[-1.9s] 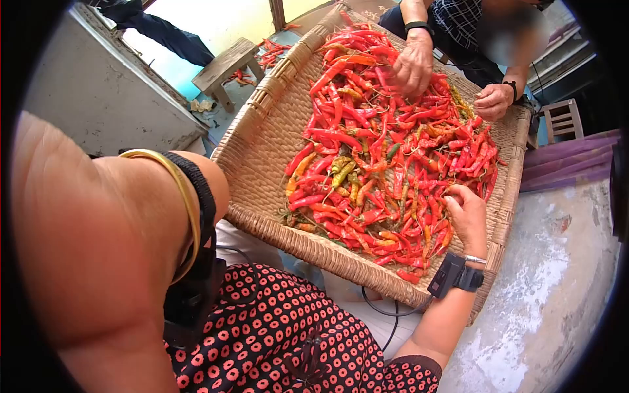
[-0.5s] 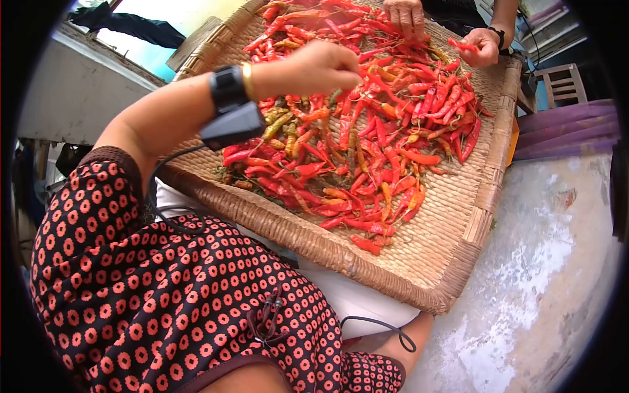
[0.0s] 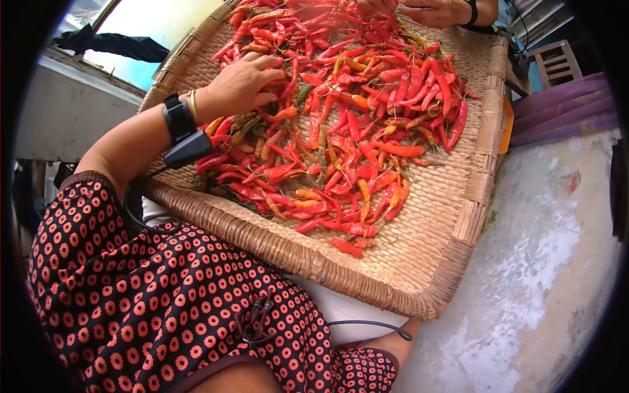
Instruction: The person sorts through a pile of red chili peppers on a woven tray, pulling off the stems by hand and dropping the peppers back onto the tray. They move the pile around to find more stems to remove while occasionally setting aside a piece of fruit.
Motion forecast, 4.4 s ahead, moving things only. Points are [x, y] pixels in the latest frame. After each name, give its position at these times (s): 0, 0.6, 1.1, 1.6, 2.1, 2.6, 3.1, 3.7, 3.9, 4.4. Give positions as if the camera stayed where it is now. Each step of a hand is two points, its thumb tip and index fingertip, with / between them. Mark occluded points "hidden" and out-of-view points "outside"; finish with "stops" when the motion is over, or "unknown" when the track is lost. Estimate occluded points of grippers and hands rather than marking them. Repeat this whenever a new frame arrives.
partly eaten pale fruit: hidden hidden [494, 326] [491, 337] [486, 355] [472, 390] outside hidden hidden hidden
left hand: [274, 90]/[283, 67] [288, 57]/[287, 46] [285, 62]/[283, 51] [280, 70]/[281, 60] [280, 72]/[282, 60] [284, 72]/[284, 61] [283, 69]/[282, 60] [334, 56]/[327, 55] [346, 44]/[333, 49] [310, 113]/[309, 101]
right hand: [449, 223]/[440, 215] [457, 226]/[445, 218] [504, 337]/[500, 310] unknown

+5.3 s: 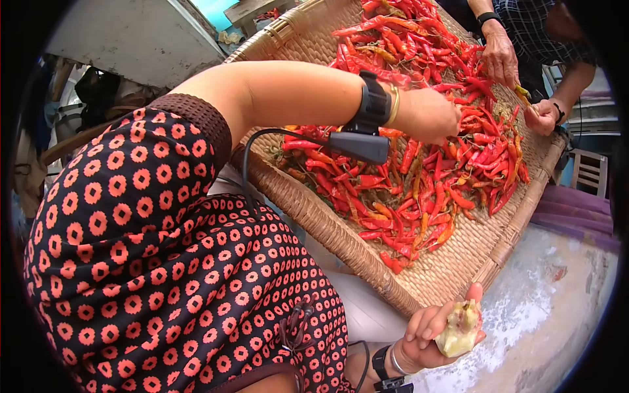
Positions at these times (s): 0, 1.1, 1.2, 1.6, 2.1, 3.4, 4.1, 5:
partly eaten pale fruit: [459, 329] [482, 318] [485, 326] [482, 328] [485, 321] hidden hidden [486, 304]
left hand: [439, 147]/[448, 135] [391, 111]/[414, 108] [389, 108]/[413, 106] [386, 103]/[405, 101] [388, 102]/[403, 100] [400, 105]/[402, 100] [421, 116]/[423, 106] [456, 128]/[455, 116]
right hand: [484, 330]/[481, 280] [485, 339]/[493, 289] [485, 344]/[499, 292] [481, 347]/[502, 300] [487, 334]/[502, 293] outside/[490, 392] outside [491, 322]/[499, 287]

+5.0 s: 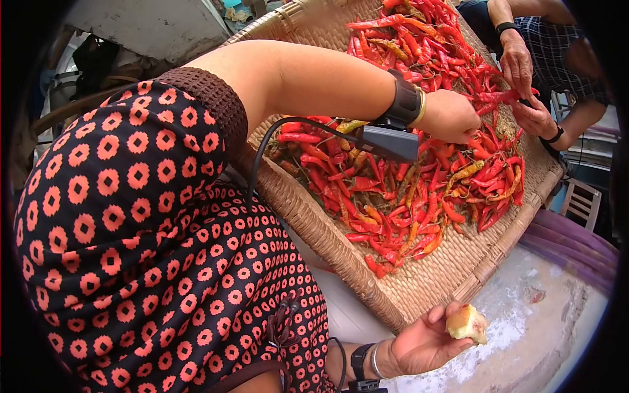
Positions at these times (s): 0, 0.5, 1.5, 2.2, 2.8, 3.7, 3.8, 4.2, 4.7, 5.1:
partly eaten pale fruit: [467, 324] [473, 333] hidden hidden [451, 318] [445, 311] [446, 311] [444, 310] [447, 294] [451, 302]
long red chili pepper: hidden hidden hidden hidden hidden [435, 148] [434, 137] [468, 128] [454, 120] [454, 120]
left hand: [460, 142]/[461, 130] [424, 158]/[438, 147] [468, 150]/[470, 142] [455, 133]/[458, 126] [499, 155]/[493, 134] [429, 129]/[434, 123] [443, 135]/[446, 130] [511, 111]/[507, 103] [433, 144]/[440, 141] [389, 171]/[400, 155]
right hand: [470, 343]/[481, 309] [477, 336]/[484, 300] outside outside [461, 331]/[459, 297] [454, 324]/[448, 296] [455, 323]/[452, 293] [453, 321]/[451, 291] [453, 313]/[451, 282] [455, 322]/[450, 289]

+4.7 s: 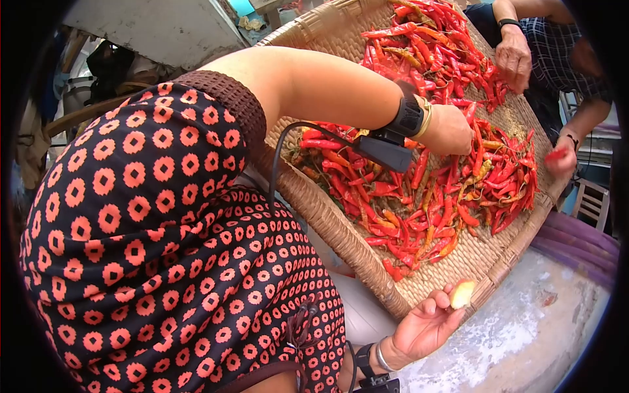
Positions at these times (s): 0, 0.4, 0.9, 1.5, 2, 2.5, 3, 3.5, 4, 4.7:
partly eaten pale fruit: [462, 294] [466, 302] [461, 343] [463, 361] [463, 378] [475, 313] [466, 351] hidden hidden [469, 331]
left hand: [447, 149]/[454, 146] [406, 176]/[416, 160] [439, 149]/[444, 136] [426, 132]/[429, 128] unknown
right hand: [468, 312]/[466, 283] [470, 322]/[465, 289] [471, 358]/[472, 317] outside outside/[499, 344] [473, 337]/[492, 301] [449, 358]/[477, 345] outside outside/[470, 390] [459, 334]/[493, 328]

